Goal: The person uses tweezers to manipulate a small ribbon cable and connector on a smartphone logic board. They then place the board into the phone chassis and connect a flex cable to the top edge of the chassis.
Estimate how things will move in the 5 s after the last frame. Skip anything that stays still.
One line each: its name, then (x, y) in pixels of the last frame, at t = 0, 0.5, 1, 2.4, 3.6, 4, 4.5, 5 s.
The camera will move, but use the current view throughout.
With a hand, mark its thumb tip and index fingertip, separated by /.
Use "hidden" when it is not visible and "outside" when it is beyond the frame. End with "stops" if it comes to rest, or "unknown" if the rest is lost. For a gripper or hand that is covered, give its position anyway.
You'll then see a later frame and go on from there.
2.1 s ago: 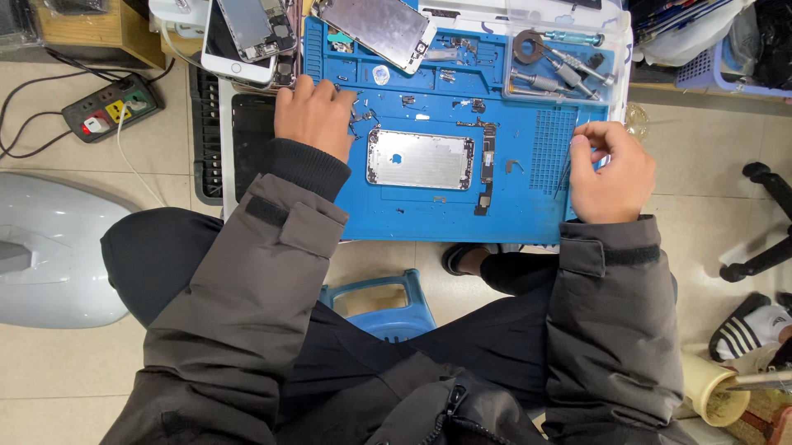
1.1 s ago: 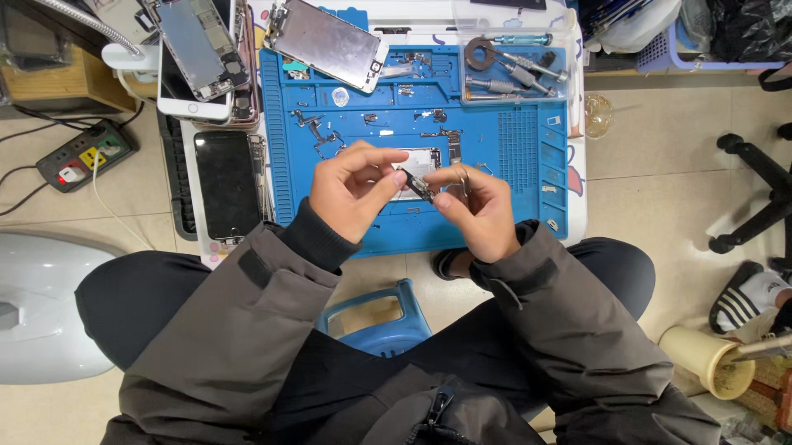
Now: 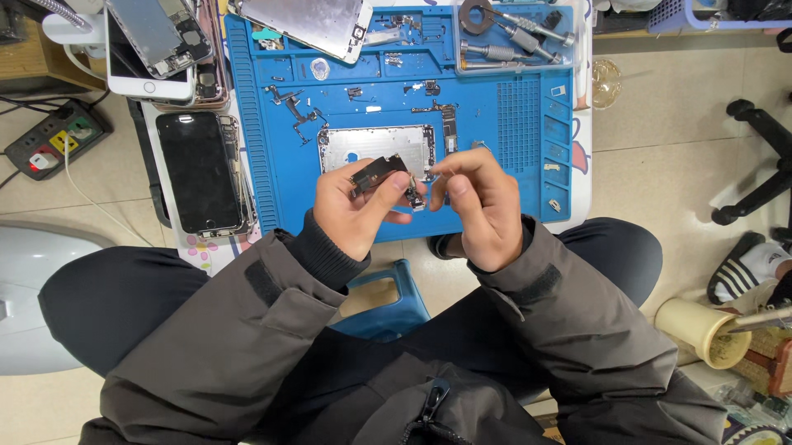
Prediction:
metal tweezers: (450, 177) (448, 202) stops
left hand: (410, 174)/(414, 180) (409, 181)/(415, 178) (409, 188)/(414, 181) stops
right hand: (459, 176)/(432, 169) (428, 202)/(428, 204) (424, 204)/(430, 211) stops

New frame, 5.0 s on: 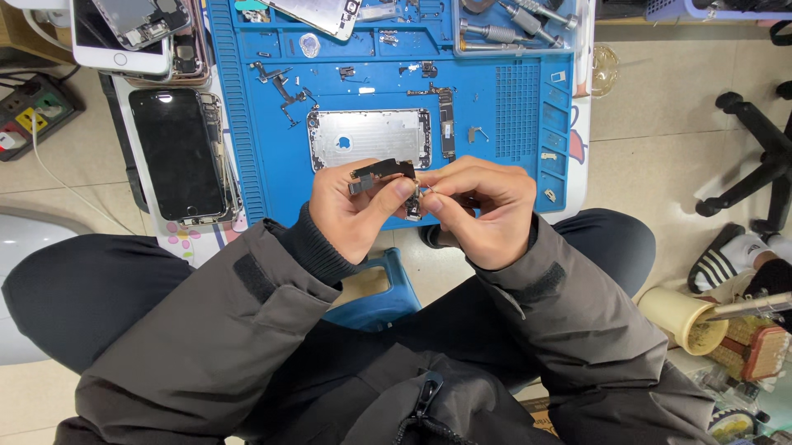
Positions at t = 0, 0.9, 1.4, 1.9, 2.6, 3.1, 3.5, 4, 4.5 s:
black flex cable assembly with connector: (392, 169) (394, 174) (394, 182) (395, 184) (396, 183) (395, 179) (394, 181) (397, 185) (397, 172)
metal tweezers: (449, 197) (454, 198) (455, 202) (458, 204) (457, 202) (457, 202) (456, 202) (459, 204) (466, 191)
right hand: (424, 192)/(428, 203) (428, 191)/(429, 202) (427, 195)/(428, 206) (426, 196)/(426, 207) (428, 194)/(428, 202) (431, 192)/(430, 200) (425, 195)/(428, 206) (428, 194)/(429, 204) (443, 187)/(442, 192)

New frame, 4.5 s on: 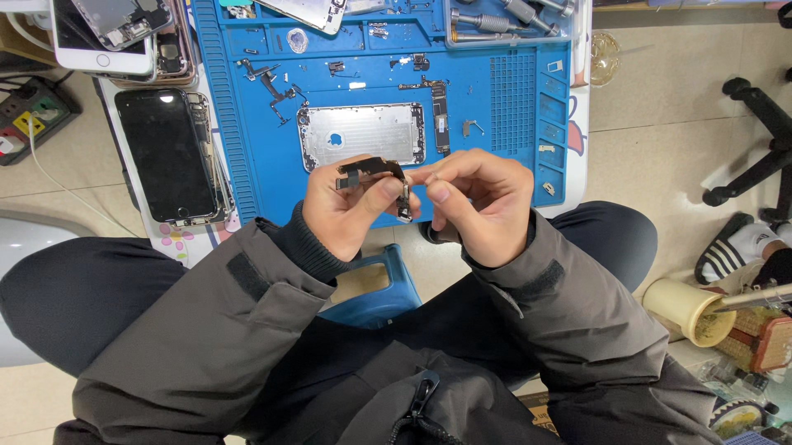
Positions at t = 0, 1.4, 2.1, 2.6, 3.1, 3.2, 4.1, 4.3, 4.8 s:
black flex cable assembly with connector: (382, 168) (377, 157) (378, 162) (378, 162) (378, 162) (377, 162) (376, 168) (384, 177) (397, 193)
metal tweezers: (454, 187) (435, 201) (434, 202) (433, 204) (435, 204) (434, 204) (451, 190) (469, 184) (484, 182)
left hand: (411, 180)/(415, 185) (393, 172)/(403, 176) (391, 177)/(403, 181) (397, 179)/(406, 183) (396, 175)/(406, 181) (394, 176)/(403, 181) (401, 175)/(404, 175) (399, 178)/(401, 173) (427, 234)/(432, 170)
right hand: (430, 182)/(430, 188) (416, 195)/(413, 204) (416, 198)/(412, 210) (414, 198)/(413, 211) (413, 200)/(415, 210) (414, 200)/(417, 212) (431, 181)/(426, 190) (422, 196)/(425, 170) (439, 167)/(436, 168)

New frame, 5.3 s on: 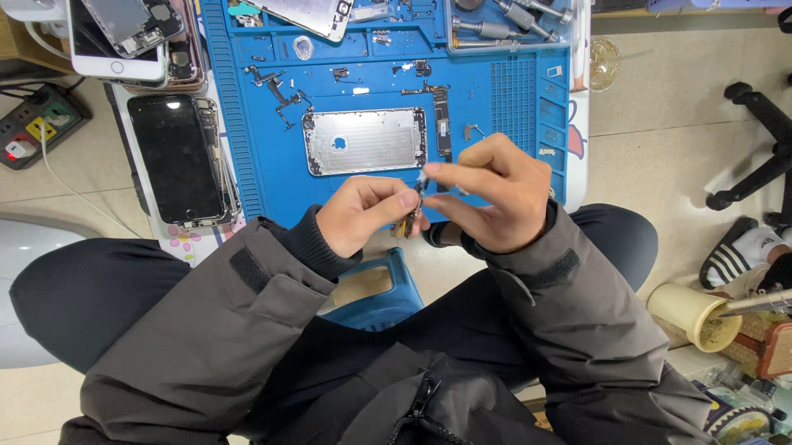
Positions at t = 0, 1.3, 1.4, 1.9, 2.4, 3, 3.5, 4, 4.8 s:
black flex cable assembly with connector: (415, 205) (404, 191) stops
metal tweezers: (468, 193) (430, 209) (432, 208) (432, 210) (432, 209) (430, 207) (431, 208) (435, 214) (436, 214)
left hand: (415, 195)/(422, 221) (398, 191)/(412, 202) (399, 191)/(413, 202) (401, 192)/(415, 203) (401, 195)/(416, 203) (398, 193)/(417, 199) (400, 192)/(417, 198) (401, 201)/(412, 211) (403, 204)/(414, 215)
right hand: (430, 188)/(428, 174) (415, 203)/(416, 210) (418, 205)/(418, 211) (418, 206)/(419, 213) (418, 205)/(419, 214) (414, 202)/(419, 215) (415, 199)/(417, 214) (415, 205)/(420, 223) (419, 209)/(424, 224)

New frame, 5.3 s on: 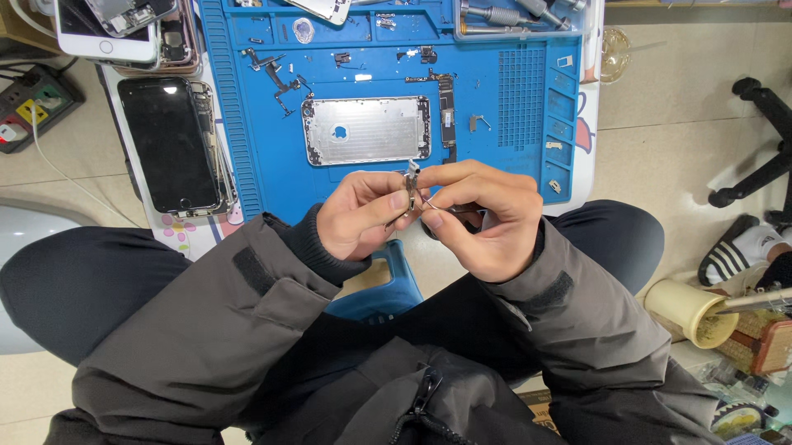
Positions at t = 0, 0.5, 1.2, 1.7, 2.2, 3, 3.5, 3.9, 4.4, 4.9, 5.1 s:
left hand: (408, 196)/(415, 212) (410, 201)/(419, 213) (407, 194)/(415, 210) (408, 192)/(417, 203) (408, 191)/(417, 204) (408, 186)/(417, 198) (407, 183)/(416, 197) (407, 181)/(415, 189) (405, 180)/(415, 189) (405, 182)/(412, 188) (406, 181)/(412, 196)

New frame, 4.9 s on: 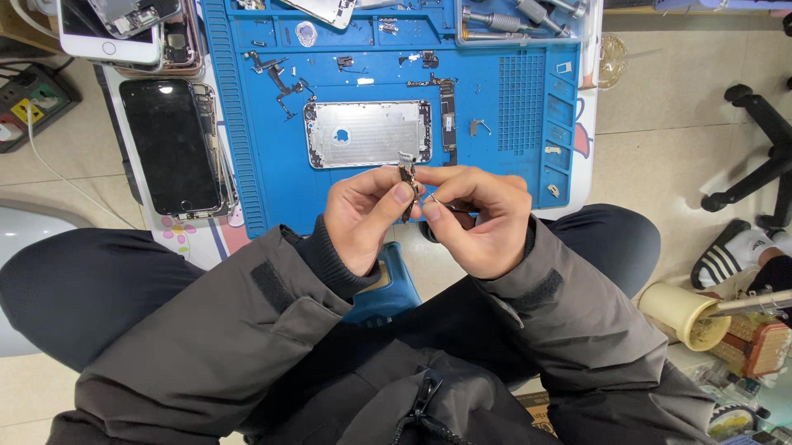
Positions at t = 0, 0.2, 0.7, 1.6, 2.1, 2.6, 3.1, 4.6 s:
metal tweezers: (445, 206) (445, 206) (443, 205) (437, 200) stops
right hand: (428, 200)/(435, 218) (427, 197)/(432, 216) (423, 198)/(429, 216) (420, 199)/(424, 214) (420, 196)/(423, 210) (421, 195)/(424, 209) (423, 191)/(425, 204) (420, 199)/(423, 211)

